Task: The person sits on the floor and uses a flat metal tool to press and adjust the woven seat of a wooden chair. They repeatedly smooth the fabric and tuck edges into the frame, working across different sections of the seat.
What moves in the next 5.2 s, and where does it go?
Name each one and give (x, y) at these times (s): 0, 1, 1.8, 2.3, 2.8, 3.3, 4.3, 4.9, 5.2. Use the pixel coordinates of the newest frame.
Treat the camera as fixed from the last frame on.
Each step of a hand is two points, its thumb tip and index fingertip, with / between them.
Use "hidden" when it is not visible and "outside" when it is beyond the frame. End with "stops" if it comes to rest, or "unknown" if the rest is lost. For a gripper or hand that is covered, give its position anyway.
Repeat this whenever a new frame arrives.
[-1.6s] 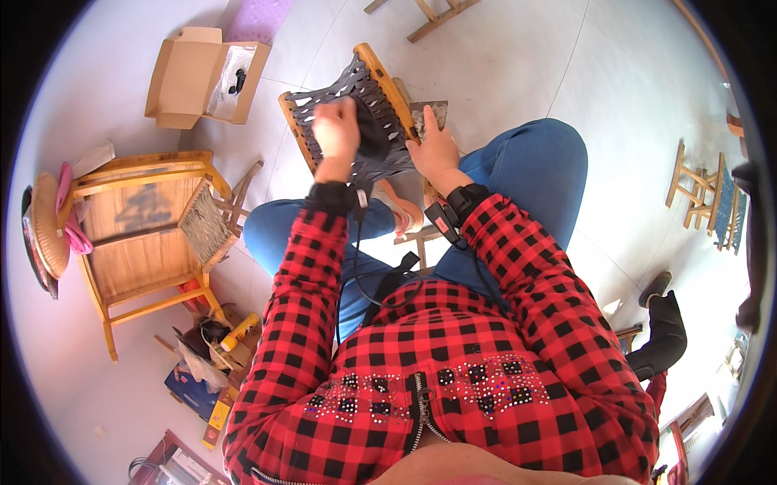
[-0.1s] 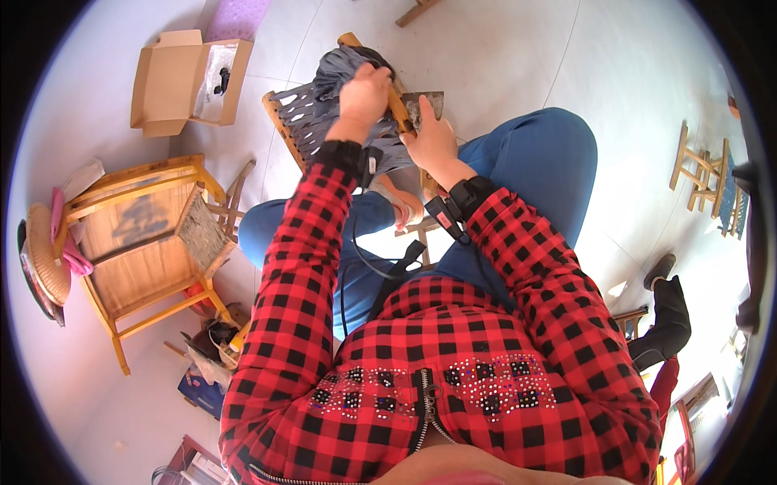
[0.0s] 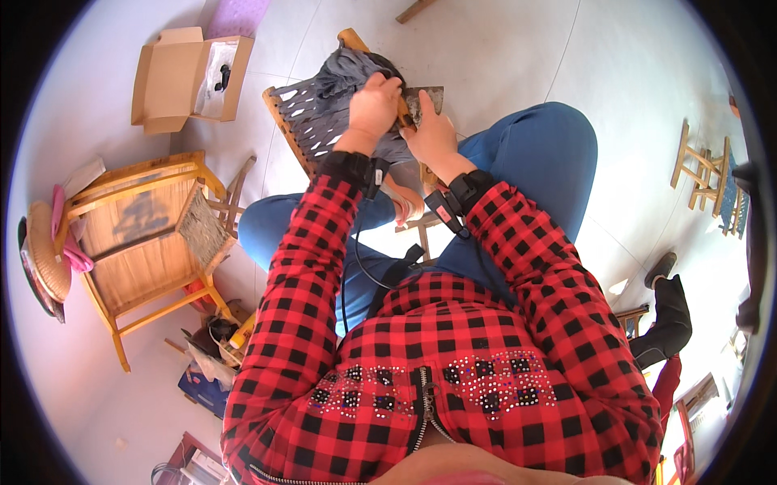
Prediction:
dark gray cloth: (346, 74) (318, 127) (318, 127) (318, 127) (318, 127) (318, 127) (318, 127) (329, 108) (352, 113)
metal scraper with wooden handle: (425, 120) (406, 120) (391, 89) (390, 86) (388, 81) (395, 76) (416, 112) (427, 125) (425, 130)
left hand: (398, 88)/(397, 85) (409, 137)/(388, 140) (413, 141)/(393, 141) (415, 143)/(395, 139) stops
right hand: (407, 130)/(425, 93) (389, 120)/(396, 96) (373, 88)/(382, 73) (370, 92)/(370, 69) (367, 80)/(373, 58) (377, 71)/(386, 55) (399, 106)/(406, 90) (402, 140)/(427, 101) (400, 144)/(425, 106)

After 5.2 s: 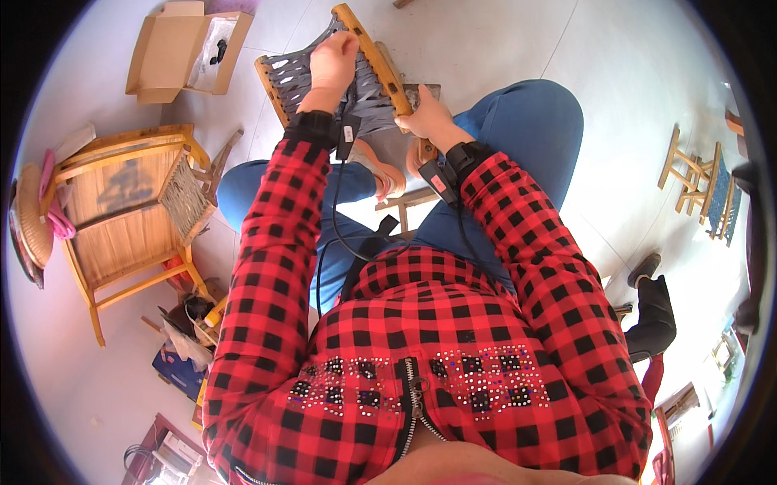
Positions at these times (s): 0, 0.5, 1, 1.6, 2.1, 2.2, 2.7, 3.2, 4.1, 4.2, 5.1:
dark gray cloth: (351, 85) (361, 31) (395, 76) (318, 88) (388, 82) (385, 81) (298, 97) (317, 96) (314, 95) (315, 94) (349, 93)
metal scraper with wooden handle: (422, 112) (423, 116) (425, 114) (422, 112) (430, 106) (430, 104) (433, 79) (427, 79) (414, 79) (414, 79) (392, 67)
left hand: (351, 45)/(345, 41) (375, 46)/(372, 36) (396, 102)/(407, 91) (312, 71)/(309, 69) (397, 107)/(406, 98) (381, 111)/(390, 101) (274, 94)/(270, 91) (309, 103)/(298, 96) (306, 105)/(288, 101) (311, 107)/(297, 106) (333, 93)/(331, 90)
right hand: (396, 123)/(425, 88) (395, 128)/(424, 92) (398, 126)/(422, 88) (396, 122)/(422, 89) (399, 118)/(425, 92) (401, 115)/(424, 87) (414, 78)/(439, 50) (412, 79)/(434, 52) (400, 89)/(419, 57) (401, 88)/(422, 55) (370, 77)/(370, 58)

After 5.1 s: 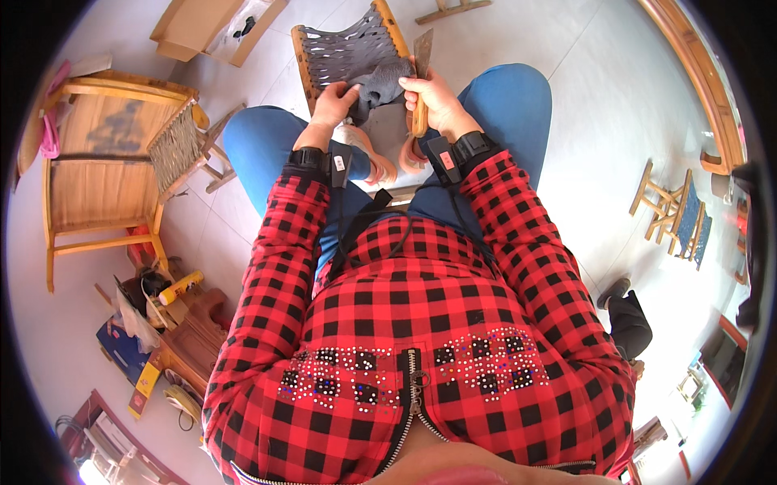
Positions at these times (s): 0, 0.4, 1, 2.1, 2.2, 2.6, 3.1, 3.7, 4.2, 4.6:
wooden folding stool with gray woven seat: (353, 58) (353, 58) (353, 58) (353, 58) (353, 58) (353, 58) (353, 58) (356, 73) (358, 86) (360, 90)
dark gray cloth: (379, 87) (352, 77) (368, 87) (357, 74) (355, 74) (342, 69) (346, 95) (378, 149) (390, 140) (403, 148)
metal scraper with wooden handle: (421, 76) (430, 70) (421, 61) (341, 78) (347, 85) (387, 91) (397, 103) (438, 83) (438, 98) (442, 104)
left hand: (355, 89)/(352, 86) (302, 65)/(312, 56) (353, 69)/(367, 65) (361, 81)/(368, 74) (349, 76)/(363, 72) (365, 70)/(360, 52) (379, 101)/(373, 83) (398, 160)/(399, 137) (417, 143)/(414, 125) (429, 147)/(424, 130)
right hand: (401, 79)/(403, 63) (406, 66)/(417, 53) (399, 62)/(406, 45) (343, 98)/(349, 70) (343, 102)/(347, 75) (365, 97)/(381, 74) (375, 82)/(386, 72) (421, 84)/(431, 94) (422, 99)/(436, 103) (425, 104)/(438, 109)

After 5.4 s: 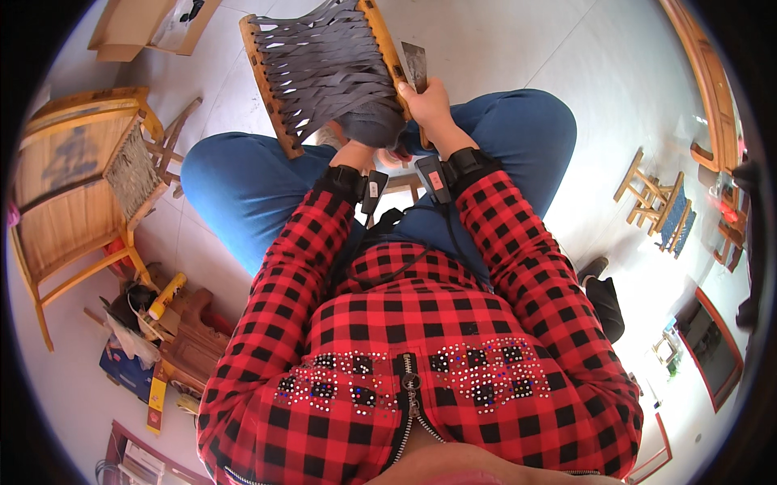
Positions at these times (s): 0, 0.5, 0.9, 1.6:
left hand: (400, 120)/(394, 104) (399, 126)/(396, 108) (394, 124)/(390, 108) (392, 141)/(386, 127)

